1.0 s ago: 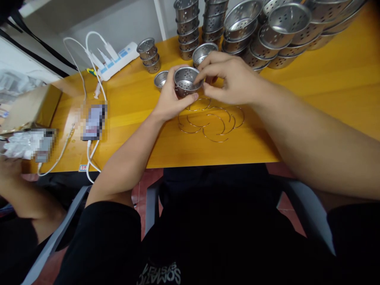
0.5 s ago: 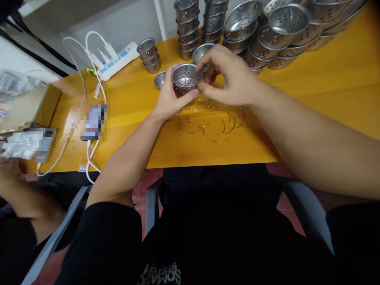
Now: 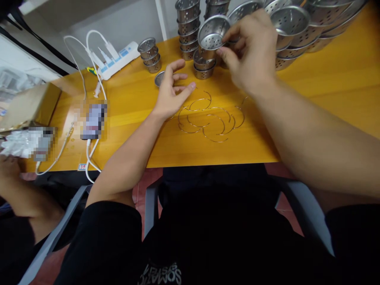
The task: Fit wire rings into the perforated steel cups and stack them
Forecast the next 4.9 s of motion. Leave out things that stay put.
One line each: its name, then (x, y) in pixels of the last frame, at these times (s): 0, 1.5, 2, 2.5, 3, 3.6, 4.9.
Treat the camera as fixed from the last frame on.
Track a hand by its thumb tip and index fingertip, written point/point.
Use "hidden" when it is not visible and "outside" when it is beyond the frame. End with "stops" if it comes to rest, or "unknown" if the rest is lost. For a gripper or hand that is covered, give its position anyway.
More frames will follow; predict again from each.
perforated steel cup: (214, 34) (206, 49) stops
perforated steel cup: (160, 80) hidden hidden (190, 85) (188, 84) (183, 80) (185, 79)
right hand: (218, 54)/(218, 46) (202, 105)/(199, 88) unknown

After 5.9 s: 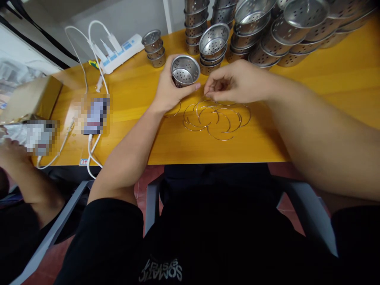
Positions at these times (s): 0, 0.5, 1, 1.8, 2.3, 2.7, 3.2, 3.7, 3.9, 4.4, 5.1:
perforated steel cup: (185, 72) (184, 68) (195, 80) (197, 84) (191, 76) (197, 78) (199, 79) (195, 81) (197, 82) (197, 82) (192, 76)
thin open wire ring: (205, 101) (206, 89) (212, 61) (217, 80) (218, 56) (207, 67) (197, 79) (198, 83) (198, 81) (197, 84) hidden
left hand: (203, 83)/(189, 58) (202, 79)/(185, 55) (205, 93)/(201, 75) (200, 107)/(202, 74) (193, 91)/(191, 60) (201, 97)/(195, 66) (213, 95)/(202, 63) (205, 97)/(199, 70) (208, 100)/(200, 71) (207, 96)/(200, 69) (200, 92)/(192, 63)
right hand: (202, 103)/(206, 98) (198, 86)/(205, 86) (205, 63)/(209, 63) (213, 87)/(210, 87) (219, 59)/(211, 61) (210, 69)/(202, 72) (198, 77)/(197, 70) (200, 95)/(208, 81) (199, 91)/(212, 82) (195, 95)/(211, 84) (207, 78)/(201, 77)

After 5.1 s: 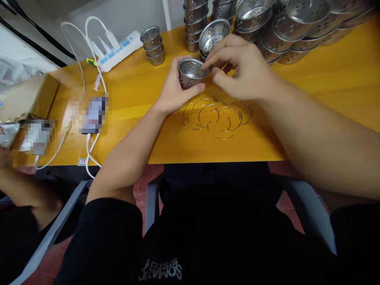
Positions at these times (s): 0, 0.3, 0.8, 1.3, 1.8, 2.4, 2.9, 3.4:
perforated steel cup: (192, 74) (194, 76) (220, 17) (214, 27) (213, 33) (212, 32) (212, 33) (211, 35)
left hand: (199, 90)/(192, 60) (200, 93)/(194, 62) (202, 80)/(193, 55) (202, 84)/(193, 58) (200, 82)/(192, 60) (204, 63)/(208, 26) (208, 58)/(212, 30) (207, 59)/(212, 28)
right hand: (206, 76)/(200, 75) (201, 92)/(192, 83) (227, 35)/(220, 28) (220, 47)/(211, 41) (216, 48)/(213, 35) (217, 49)/(215, 39) (215, 52)/(212, 37) (218, 49)/(214, 37)

